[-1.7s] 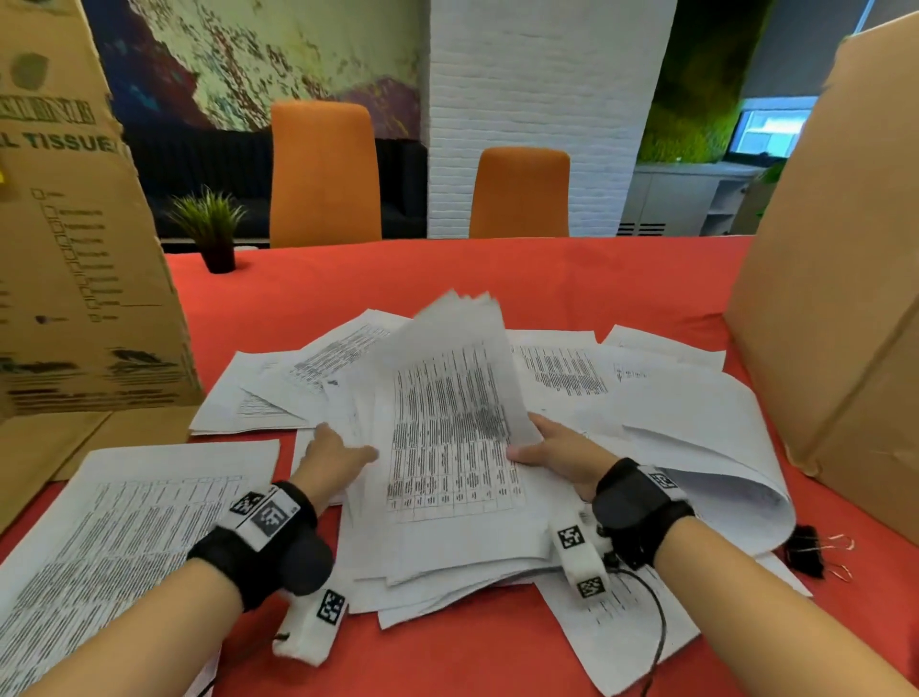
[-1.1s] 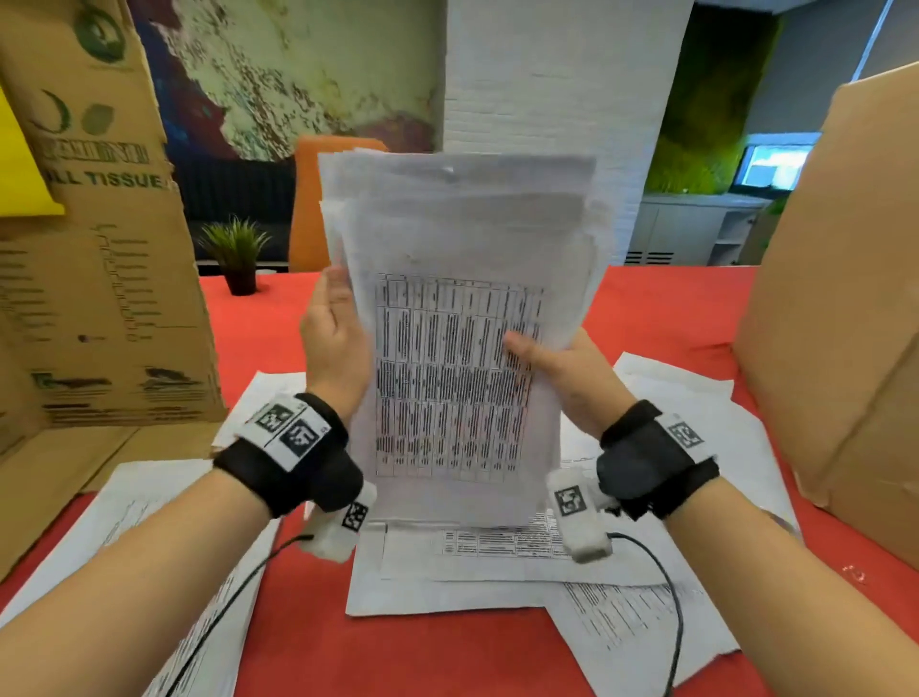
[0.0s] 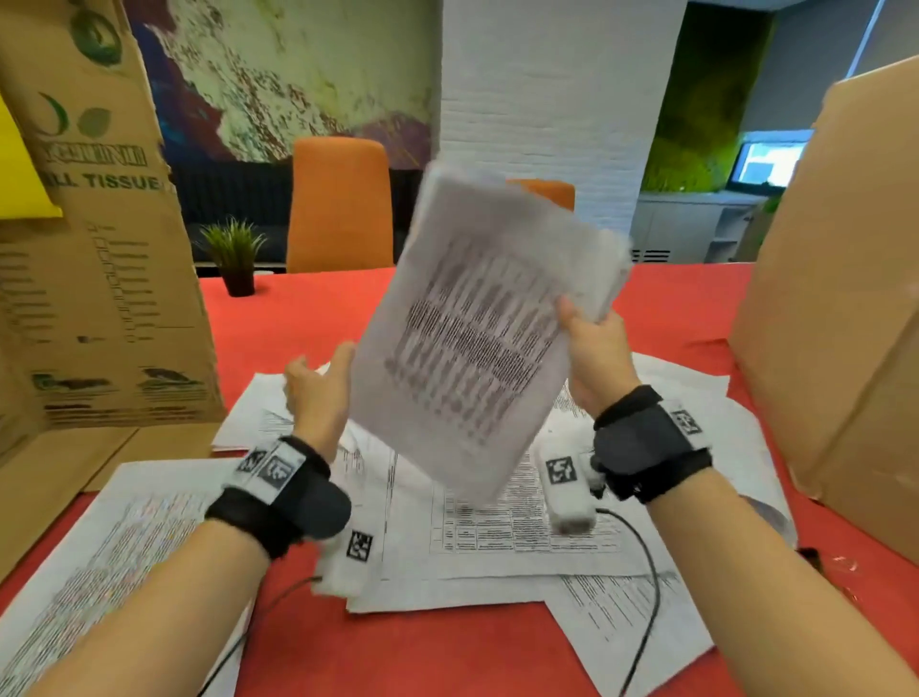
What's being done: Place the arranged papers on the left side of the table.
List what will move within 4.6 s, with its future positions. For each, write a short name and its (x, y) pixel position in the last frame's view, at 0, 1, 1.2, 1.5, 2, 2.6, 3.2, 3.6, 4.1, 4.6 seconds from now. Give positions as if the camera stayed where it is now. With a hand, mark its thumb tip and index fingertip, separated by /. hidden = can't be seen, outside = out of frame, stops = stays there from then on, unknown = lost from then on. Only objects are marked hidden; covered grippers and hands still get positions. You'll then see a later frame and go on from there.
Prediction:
sheaf of printed papers: (481, 331) (455, 395) (452, 407) (455, 408) (457, 407) (456, 406) (458, 405) (456, 410) (401, 341) (447, 336)
left hand: (353, 338)/(321, 354) (324, 394)/(328, 358) (326, 397)/(325, 366) (334, 389)/(328, 358) (340, 377)/(342, 352) (340, 376)/(338, 349) (339, 369)/(355, 352) (336, 381)/(344, 366) (287, 369)/(291, 365) (356, 360)/(319, 332)
right hand: (555, 304)/(550, 294) (567, 388)/(558, 366) (562, 382)/(549, 369) (574, 361)/(598, 340) (583, 382)/(590, 354) (585, 379)/(589, 369) (551, 384)/(550, 364) (550, 408)/(538, 381) (510, 385)/(519, 394) (485, 365)/(481, 351)

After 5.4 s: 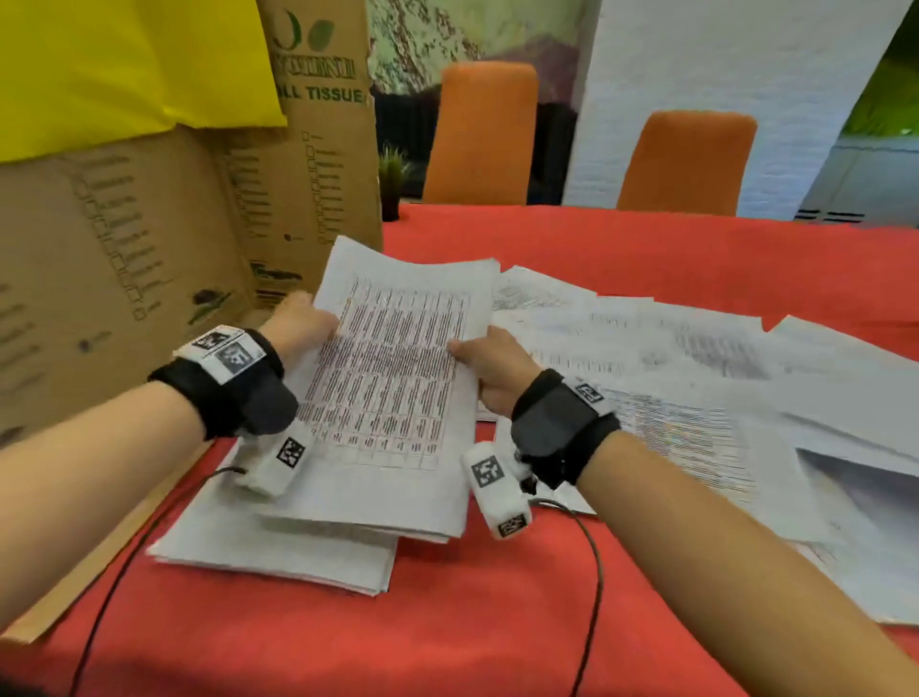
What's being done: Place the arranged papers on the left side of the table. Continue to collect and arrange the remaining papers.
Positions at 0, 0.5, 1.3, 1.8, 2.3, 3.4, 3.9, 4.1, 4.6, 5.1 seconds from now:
sheaf of printed papers: (385, 377) (319, 429) stops
sheaf of printed papers marked I.T: (661, 424) (661, 424) (595, 404) (591, 374) (575, 339) (597, 357) (573, 334) (557, 335) (579, 384) (573, 359)
left hand: (332, 324)/(338, 321) (323, 351)/(319, 320) (553, 374)/(518, 333) (508, 336)/(521, 332) (486, 348)/(499, 348) (523, 373)/(519, 363) (497, 343)/(498, 316) (513, 338)/(507, 314) (499, 370)/(506, 346) (482, 361)/(495, 328)
right hand: (451, 346)/(445, 336) (453, 379)/(457, 370) (653, 354)/(659, 342) (679, 356)/(692, 366) (669, 321)/(668, 327) (738, 320)/(722, 333) (667, 369)/(670, 368) (611, 363)/(613, 363) (674, 393)/(673, 382) (652, 361)/(659, 345)

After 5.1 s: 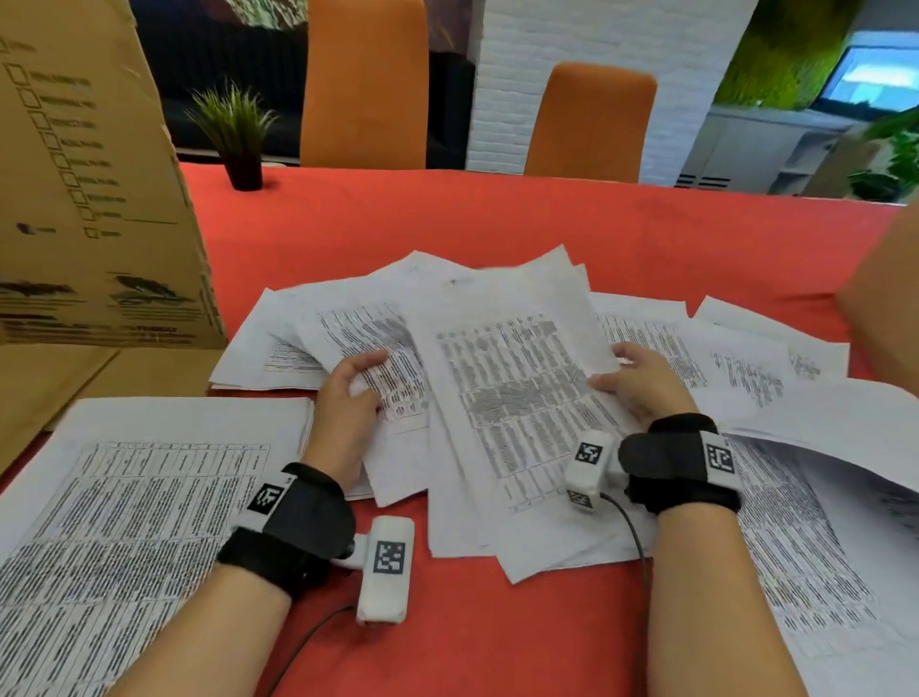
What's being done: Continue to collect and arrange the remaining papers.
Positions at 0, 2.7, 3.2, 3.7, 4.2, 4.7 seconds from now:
sheaf of printed papers marked I.T: (495, 402) (523, 333) (538, 392) (535, 357) (525, 355) (515, 354)
left hand: (373, 402)/(387, 353) (439, 285)/(421, 257) (441, 318)/(450, 328) (421, 305)/(429, 307) (488, 423)/(502, 398) (516, 410)/(527, 439)
right hand: (587, 376)/(594, 355) (584, 397)/(577, 389) unknown

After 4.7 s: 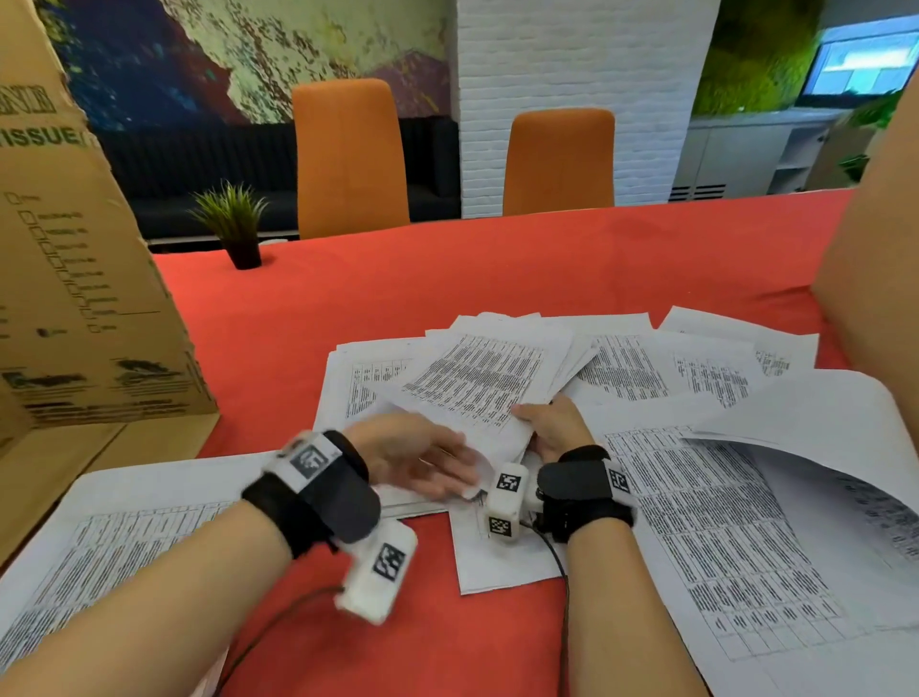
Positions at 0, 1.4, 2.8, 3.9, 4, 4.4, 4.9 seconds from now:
sheaf of printed papers marked I.T: (474, 385) (328, 255) (429, 253) (401, 344) (406, 288) (399, 353) (121, 547)
left hand: (462, 438)/(471, 463) (266, 244)/(272, 254) (307, 249)/(309, 236) (258, 295)/(263, 278) (240, 257)/(250, 256) (286, 391)/(282, 412) outside
right hand: (512, 407)/(518, 391) (601, 406)/(606, 385) (472, 246)/(479, 224) (437, 298)/(448, 284) (452, 240)/(456, 232) (427, 405)/(453, 394) (171, 539)/(215, 500)

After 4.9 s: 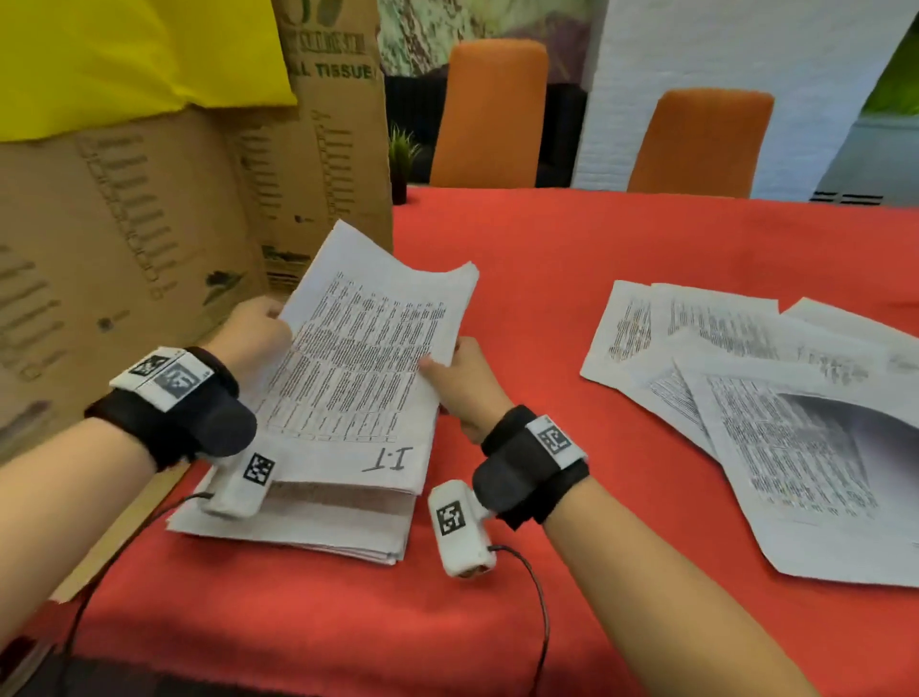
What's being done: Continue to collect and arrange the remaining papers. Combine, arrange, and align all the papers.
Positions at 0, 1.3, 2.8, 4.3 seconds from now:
sheaf of printed papers marked I.T: (359, 366) (350, 414) stops
sheaf of printed papers: (783, 431) (777, 405) (626, 390) (596, 350)
left hand: (286, 332)/(304, 330) (642, 368)/(637, 385) (553, 385)/(546, 374) (523, 368)/(522, 362)
right hand: (413, 358)/(422, 350) (620, 407)/(624, 407) (867, 377)/(917, 405) (731, 358)/(728, 350)

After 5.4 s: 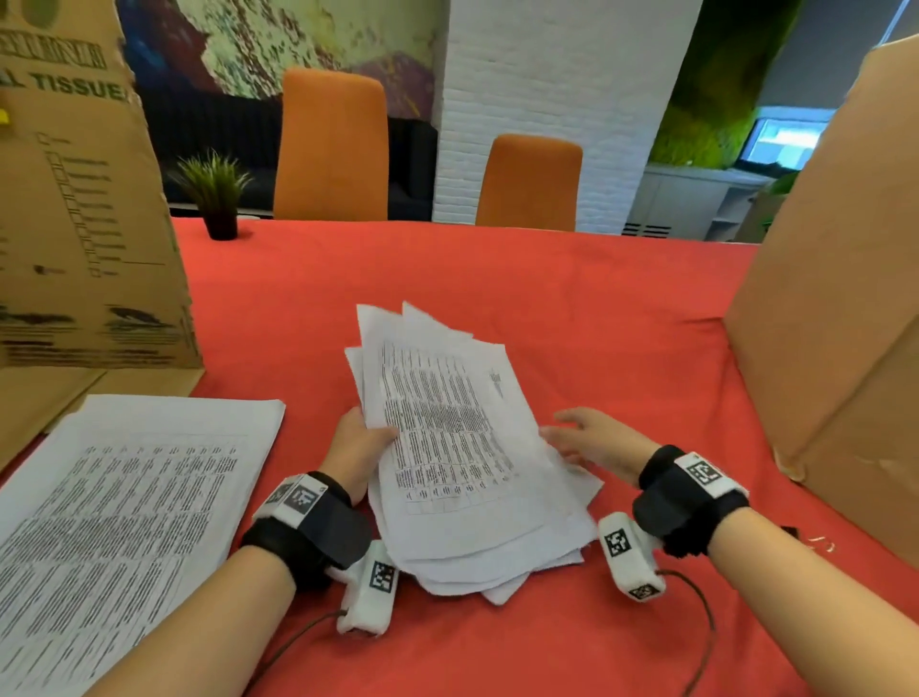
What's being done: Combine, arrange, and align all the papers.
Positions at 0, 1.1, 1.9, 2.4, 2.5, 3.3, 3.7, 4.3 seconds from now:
sheaf of printed papers: (452, 446) (431, 295) (423, 340) (419, 340) (398, 324) (105, 563) (283, 418) (412, 343)
thick stack of printed papers: hidden hidden hidden hidden hidden (81, 641) (283, 418) (412, 343)
left hand: (393, 434)/(403, 412) (367, 246)/(352, 221) (386, 317)/(380, 296) (334, 340)/(334, 344) (308, 325)/(311, 316) (50, 503)/(10, 518) (160, 375)/(184, 364) (300, 235)/(306, 232)
right hand: (536, 430)/(545, 419) (477, 270)/(474, 254) (469, 253)/(424, 166) (446, 392)/(444, 367) (437, 354)/(430, 336) (172, 605)/(249, 515) (363, 375)/(359, 361) (462, 287)/(465, 265)

